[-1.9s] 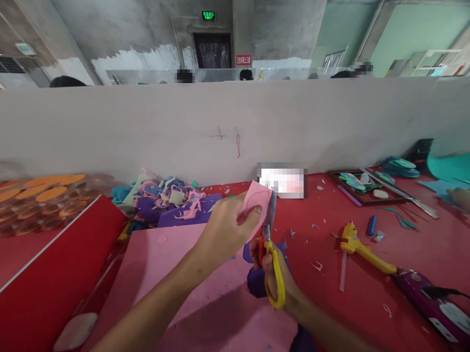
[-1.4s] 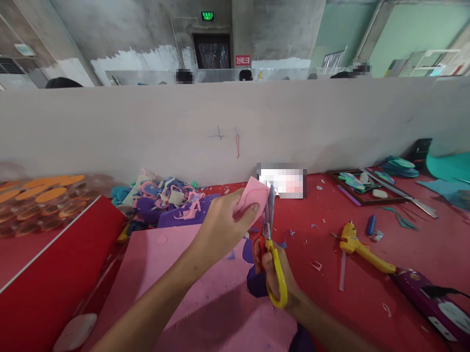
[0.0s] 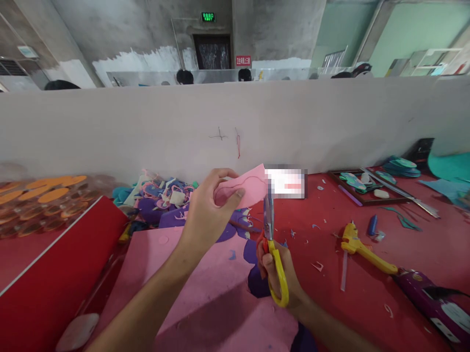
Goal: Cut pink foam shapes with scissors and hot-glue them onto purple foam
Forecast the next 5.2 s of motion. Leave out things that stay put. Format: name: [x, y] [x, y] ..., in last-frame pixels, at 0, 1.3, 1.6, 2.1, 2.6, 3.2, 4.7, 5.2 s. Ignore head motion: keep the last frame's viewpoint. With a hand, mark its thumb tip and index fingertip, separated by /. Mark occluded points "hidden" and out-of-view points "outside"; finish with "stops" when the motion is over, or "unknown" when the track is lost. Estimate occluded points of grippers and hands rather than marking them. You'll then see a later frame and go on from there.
scissors with yellow and red handles: [270, 242] [262, 247] [261, 249] [264, 247] [262, 248] [265, 245] stops
small pink foam piece with traced outline: [242, 189] hidden [223, 178] [230, 176] [239, 186] [246, 190] [241, 184] [251, 191]
right hand: [266, 254]/[263, 263] [259, 263]/[261, 273] [257, 265]/[260, 272] [260, 266]/[260, 272] [260, 264]/[247, 262] [264, 263]/[249, 257] [260, 262]/[256, 265] [266, 261]/[248, 256]

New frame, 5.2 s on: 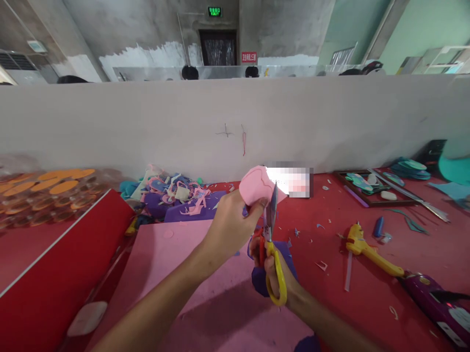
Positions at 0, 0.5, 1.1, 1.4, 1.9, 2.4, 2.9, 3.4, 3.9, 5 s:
small pink foam piece with traced outline: [258, 188] [260, 190] [257, 188] [251, 184] [252, 197] [251, 196] [247, 187] [245, 183] [246, 177] [247, 172]
left hand: [262, 199]/[264, 206] [263, 204]/[263, 214] [261, 202]/[262, 208] [263, 196]/[263, 205] [265, 201]/[267, 211] [264, 199]/[264, 205] [260, 196]/[259, 202] [257, 193]/[255, 204] [253, 188]/[247, 202] [248, 185]/[241, 200]
right hand: [271, 258]/[253, 253] [271, 257]/[253, 251] [272, 258]/[257, 255] [272, 259]/[257, 258] [274, 254]/[258, 256] [272, 255]/[260, 256] [270, 257]/[261, 259] [269, 258]/[264, 261] [268, 260]/[265, 264] [264, 258]/[266, 265]

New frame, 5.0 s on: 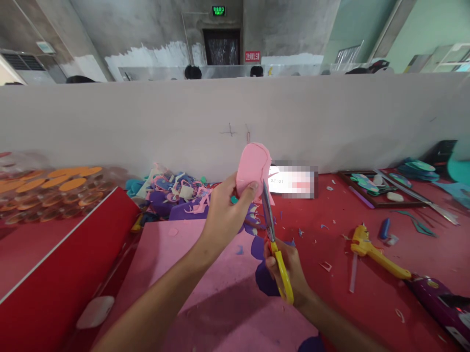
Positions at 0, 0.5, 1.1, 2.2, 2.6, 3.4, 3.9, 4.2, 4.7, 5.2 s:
small pink foam piece with traced outline: [253, 171] [253, 170] [254, 169] [253, 172] [253, 174] [268, 188] [271, 189] [270, 189] [268, 192] [274, 196]
left hand: [254, 184]/[247, 199] [255, 182]/[246, 197] [252, 182]/[243, 196] [253, 178]/[245, 195] [256, 181]/[250, 196] [262, 196]/[254, 207] [265, 195]/[251, 208] [264, 194]/[249, 206] [263, 197]/[253, 208] [269, 202]/[263, 215]
right hand: [269, 257]/[270, 264] [268, 256]/[271, 264] [266, 255]/[270, 265] [271, 266]/[262, 269] [272, 267]/[260, 266] [275, 260]/[259, 255] [278, 261]/[264, 259] [277, 259]/[264, 259] [274, 254]/[266, 259] [278, 254]/[267, 257]

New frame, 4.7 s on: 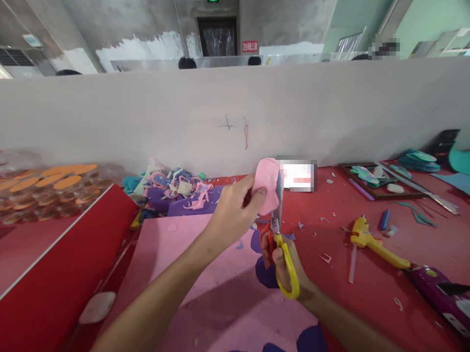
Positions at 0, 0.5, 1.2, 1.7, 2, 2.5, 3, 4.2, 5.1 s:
small pink foam piece with traced outline: [267, 185] [272, 189] [268, 188] [263, 188] [267, 191] [266, 192] [262, 190] [269, 193] [267, 196]
left hand: [261, 190]/[252, 202] [267, 195]/[261, 209] [263, 185]/[252, 202] [259, 182]/[250, 199] [262, 186]/[251, 202] [262, 188]/[250, 203] [259, 184]/[245, 199] [263, 189]/[255, 205] [263, 185]/[256, 203]
right hand: [273, 248]/[265, 253] [278, 248]/[266, 251] [277, 248]/[269, 254] [275, 251]/[266, 253] [276, 252]/[260, 244] [278, 251]/[264, 248] [275, 251]/[267, 254] stops

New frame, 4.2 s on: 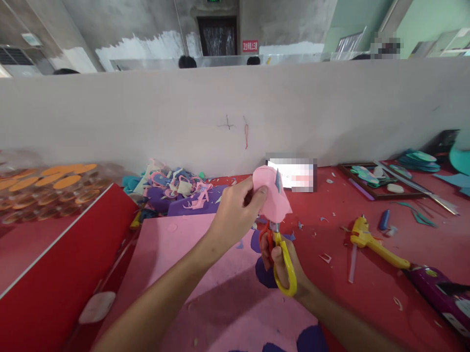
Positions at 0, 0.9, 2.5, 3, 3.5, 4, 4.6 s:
small pink foam piece with traced outline: [269, 193] [267, 196] [274, 207] [266, 200] [258, 192] [253, 183] [249, 178]
left hand: [264, 189]/[255, 205] [263, 185]/[256, 203] [270, 198]/[264, 212] [266, 190]/[250, 205] [259, 186]/[243, 199] [255, 180]/[248, 194] [248, 178]/[250, 169]

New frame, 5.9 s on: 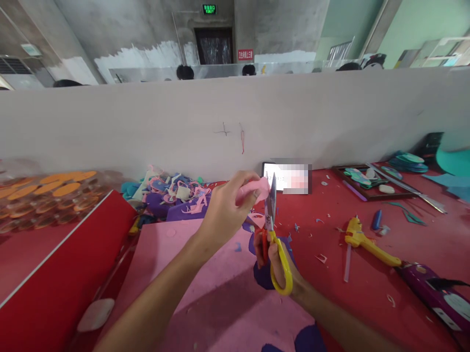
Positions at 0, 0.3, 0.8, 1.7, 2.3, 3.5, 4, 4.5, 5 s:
left hand: [252, 191]/[258, 182] [250, 191]/[257, 181] [248, 188]/[252, 178] [253, 191]/[258, 183] [252, 191]/[256, 182] [250, 189]/[255, 180] [246, 185]/[247, 173] stops
right hand: [274, 244]/[260, 248] [273, 244]/[260, 249] [269, 244]/[256, 250] [271, 242]/[257, 246] [271, 241]/[258, 247] [275, 242]/[263, 253] stops

